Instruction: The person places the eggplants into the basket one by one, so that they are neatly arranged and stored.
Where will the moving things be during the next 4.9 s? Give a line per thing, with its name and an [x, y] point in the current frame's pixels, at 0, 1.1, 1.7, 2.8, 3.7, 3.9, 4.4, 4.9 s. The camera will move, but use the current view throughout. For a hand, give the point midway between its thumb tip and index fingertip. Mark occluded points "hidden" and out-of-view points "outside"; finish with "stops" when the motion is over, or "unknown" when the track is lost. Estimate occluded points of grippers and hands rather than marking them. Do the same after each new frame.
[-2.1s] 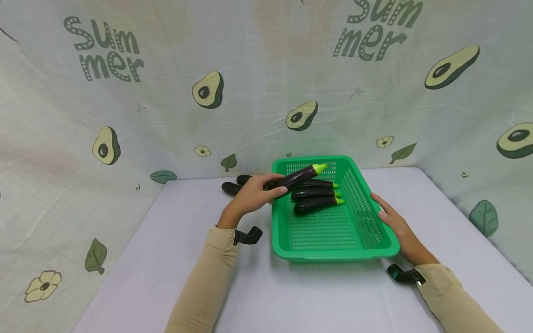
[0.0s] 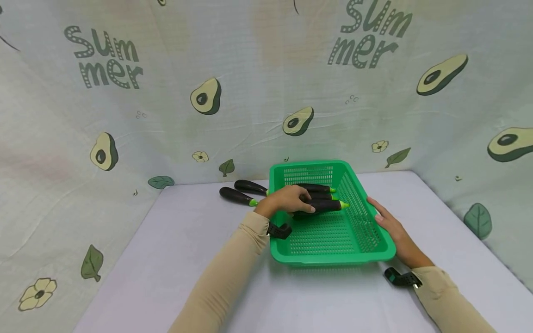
dark purple eggplant with green stem: [321, 205] [319, 214] [317, 213] [314, 219] stops
left hand: [316, 208] [316, 215] [314, 215] [309, 203] [272, 177] [263, 179] [243, 180] [234, 181]

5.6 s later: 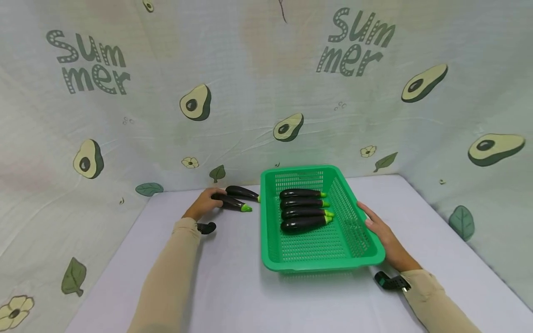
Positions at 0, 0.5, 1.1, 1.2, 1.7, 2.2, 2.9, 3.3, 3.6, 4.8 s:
dark purple eggplant with green stem: [231, 202] [228, 204] [228, 200] [228, 199] [228, 194] [231, 190] [236, 187] [245, 187] [250, 186] [256, 182]
left hand: [223, 200] [220, 205] [219, 204] [218, 203] [221, 199] [224, 192] [229, 191] [239, 190] [245, 191] [251, 189]

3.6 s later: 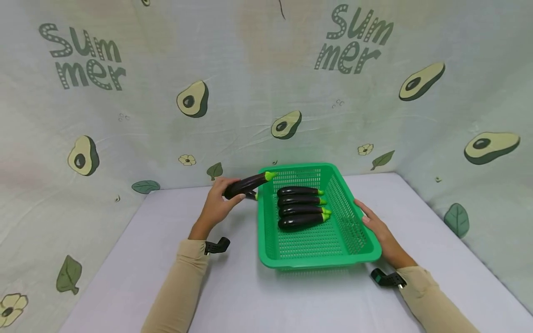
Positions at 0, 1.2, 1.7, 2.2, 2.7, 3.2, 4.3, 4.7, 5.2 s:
dark purple eggplant with green stem: [247, 184] [253, 180] [272, 186] [284, 184] [295, 188] [301, 190] [309, 198] [310, 200] [312, 204]
left hand: [243, 189] [248, 187] [266, 191] [278, 192] [289, 196] [293, 198] [302, 204] [303, 206] [305, 208]

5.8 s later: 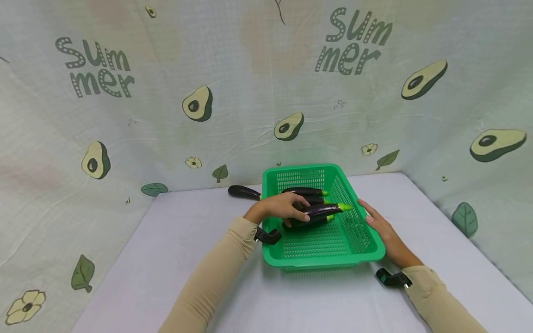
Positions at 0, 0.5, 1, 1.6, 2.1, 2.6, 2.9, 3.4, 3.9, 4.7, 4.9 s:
dark purple eggplant with green stem: [319, 212] [318, 218] [316, 219] [316, 227] [314, 238] stops
left hand: [313, 216] [312, 220] [310, 222] [310, 227] [309, 223] [297, 201] [281, 192] [262, 182] [252, 188] [243, 192] [243, 191]

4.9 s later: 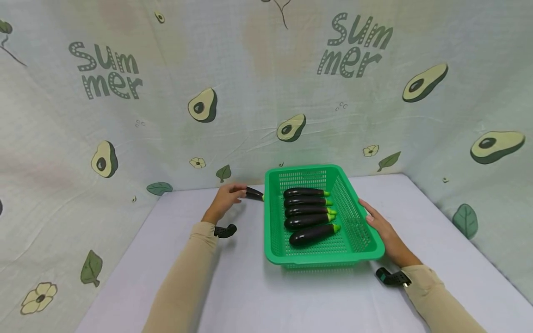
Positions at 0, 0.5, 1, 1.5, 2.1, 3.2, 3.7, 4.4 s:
dark purple eggplant with green stem: [251, 193] [251, 193] [251, 193] [251, 193] [250, 192] [252, 191] [254, 187] [248, 183]

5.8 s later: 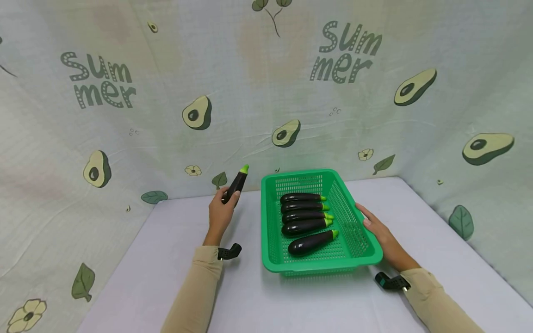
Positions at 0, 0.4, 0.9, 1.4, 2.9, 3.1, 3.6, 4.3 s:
dark purple eggplant with green stem: [236, 185] [237, 187] [241, 187] [243, 186] [270, 195] [273, 195] [279, 197] [290, 197]
left hand: [234, 190] [236, 191] [239, 191] [241, 188] [266, 193] [268, 195] [274, 199] [284, 200]

